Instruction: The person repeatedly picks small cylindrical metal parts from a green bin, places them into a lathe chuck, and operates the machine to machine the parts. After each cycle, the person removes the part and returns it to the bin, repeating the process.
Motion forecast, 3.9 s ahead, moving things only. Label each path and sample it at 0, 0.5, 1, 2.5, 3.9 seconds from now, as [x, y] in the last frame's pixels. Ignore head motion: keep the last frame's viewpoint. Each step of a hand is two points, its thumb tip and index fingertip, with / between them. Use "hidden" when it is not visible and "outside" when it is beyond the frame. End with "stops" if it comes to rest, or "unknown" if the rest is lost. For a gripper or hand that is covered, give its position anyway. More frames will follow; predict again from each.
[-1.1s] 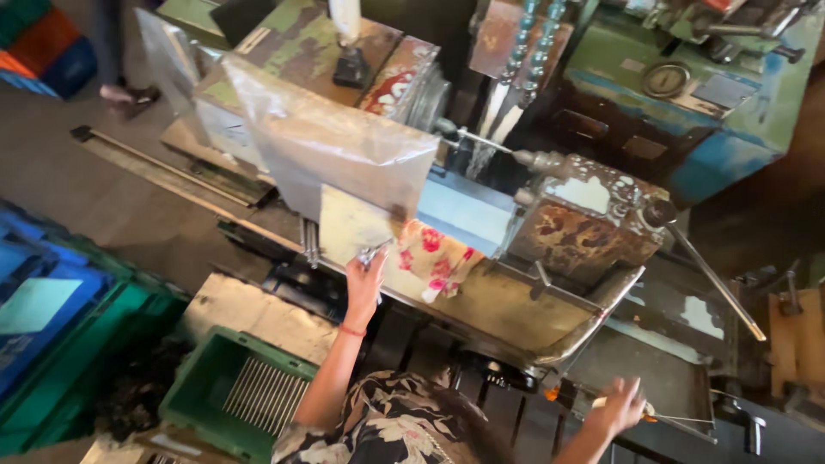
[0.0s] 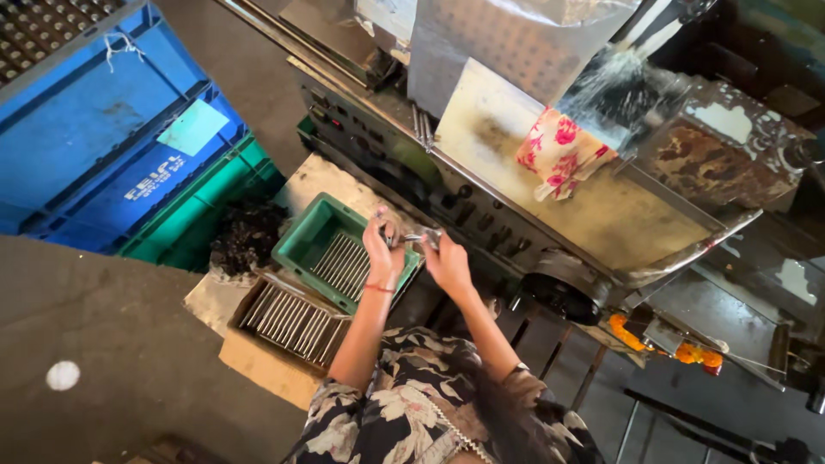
small steel rod: [410, 237] [394, 244] [410, 246] [410, 247] [389, 275]
metal ring gauge: [387, 233] [373, 239] [376, 229] [383, 247] [464, 261]
flat metal snap gauge: [431, 237] [421, 245] [435, 247] [422, 250] [498, 278]
left hand: [382, 214]/[385, 207] [368, 222]/[368, 219] [376, 225]/[376, 218] [405, 236]/[400, 250] [384, 272]/[382, 271]
right hand: [425, 237]/[432, 239] [413, 247]/[419, 246] [436, 244]/[441, 242] [428, 240]/[421, 252] [495, 273]/[492, 269]

